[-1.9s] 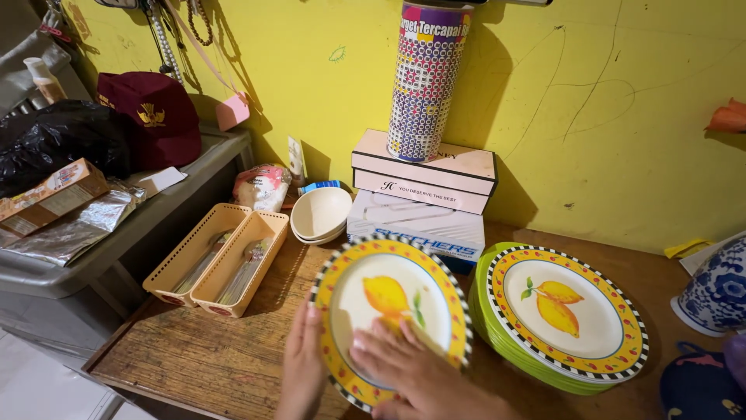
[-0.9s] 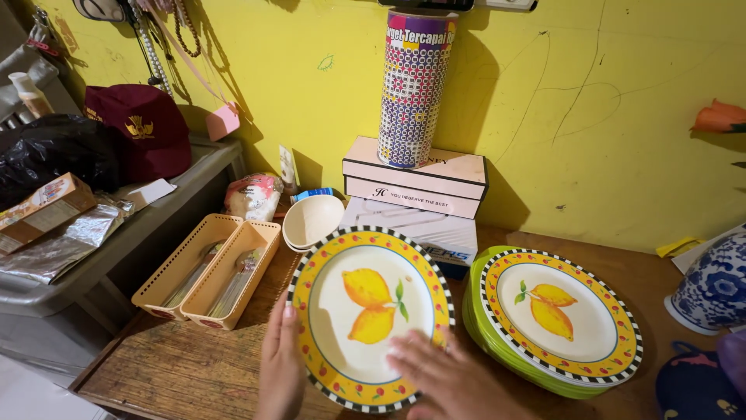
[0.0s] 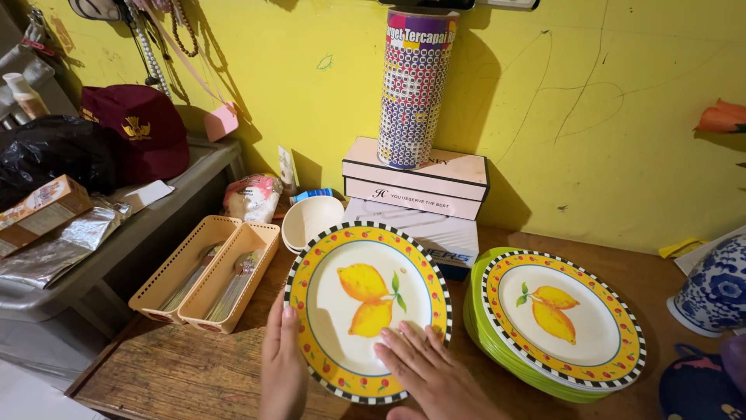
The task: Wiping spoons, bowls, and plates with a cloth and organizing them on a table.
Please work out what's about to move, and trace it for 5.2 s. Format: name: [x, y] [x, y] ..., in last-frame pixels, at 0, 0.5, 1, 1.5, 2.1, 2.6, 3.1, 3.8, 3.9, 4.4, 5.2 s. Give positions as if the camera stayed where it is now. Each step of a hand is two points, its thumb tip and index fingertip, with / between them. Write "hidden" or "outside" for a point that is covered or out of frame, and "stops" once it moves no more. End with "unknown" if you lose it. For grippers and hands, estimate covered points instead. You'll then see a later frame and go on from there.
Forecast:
lemon-patterned plate with yellow checkered rim: [368, 312] [352, 310] [363, 321] [394, 340] [392, 331] [431, 369] [367, 303] [396, 272] [411, 299] [416, 297] [412, 303]
small white wiping cloth: hidden hidden hidden hidden hidden hidden hidden [419, 270] [426, 268] [459, 263] [511, 254]
left hand: [287, 311]/[288, 293] [270, 311]/[272, 294] [280, 317]/[285, 303] [313, 324]/[318, 302] [298, 319]/[313, 299] [347, 338]/[361, 321] [284, 299]/[291, 274] [303, 279]/[309, 251] [326, 292]/[335, 255] [323, 278]/[336, 257] [315, 299]/[335, 317]
right hand: [384, 416]/[379, 345] [401, 379]/[390, 355] [375, 398]/[371, 378] [404, 319]/[416, 264] outside/[357, 395] [407, 354]/[409, 290] [419, 346]/[414, 288] [417, 337]/[412, 271] [436, 300]/[447, 236] outside/[356, 353] [486, 262]/[499, 234]

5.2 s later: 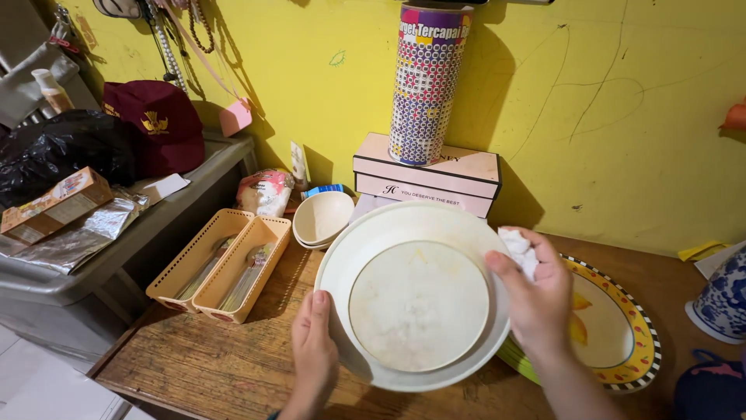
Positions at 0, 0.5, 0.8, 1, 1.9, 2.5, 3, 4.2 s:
lemon-patterned plate with yellow checkered rim: [417, 297] [413, 323] [406, 300] [376, 289] [425, 326] [397, 322] [408, 327] [397, 326]
small white wiping cloth: [518, 251] [448, 301] [410, 328] [385, 346] [386, 329] [386, 318] [388, 313] [404, 325]
left hand: [322, 292]/[341, 309] [342, 300]/[371, 320] [318, 287]/[343, 285] [281, 291]/[298, 285] [335, 297]/[355, 295] [310, 301]/[333, 294] [315, 304]/[337, 298] [305, 307]/[328, 303]
right hand: [492, 258]/[506, 231] [398, 292]/[414, 240] [353, 372]/[337, 346] [374, 392]/[361, 361] [362, 372]/[356, 313] [377, 401]/[367, 335] [370, 392]/[362, 329] [401, 388]/[379, 342]

